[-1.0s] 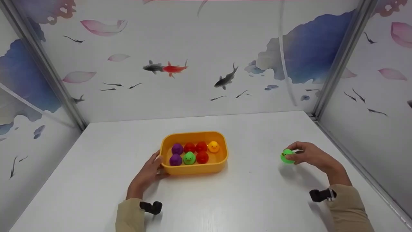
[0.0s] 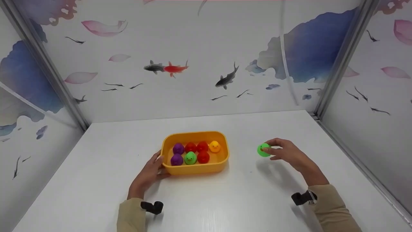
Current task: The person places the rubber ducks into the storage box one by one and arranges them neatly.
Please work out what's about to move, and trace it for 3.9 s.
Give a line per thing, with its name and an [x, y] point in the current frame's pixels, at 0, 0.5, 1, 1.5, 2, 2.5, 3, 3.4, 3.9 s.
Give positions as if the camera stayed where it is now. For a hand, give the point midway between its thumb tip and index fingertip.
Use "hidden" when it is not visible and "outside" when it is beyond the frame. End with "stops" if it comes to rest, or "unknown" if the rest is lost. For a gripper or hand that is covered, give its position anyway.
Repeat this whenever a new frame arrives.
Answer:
green rubber duck: [264, 150] [252, 150] [240, 146] [226, 146] [221, 147] [217, 152] [217, 154] [216, 155] hidden
right hand: [265, 148] [254, 147] [242, 144] [230, 144] [224, 145] [221, 149] [221, 151] [219, 153] unknown

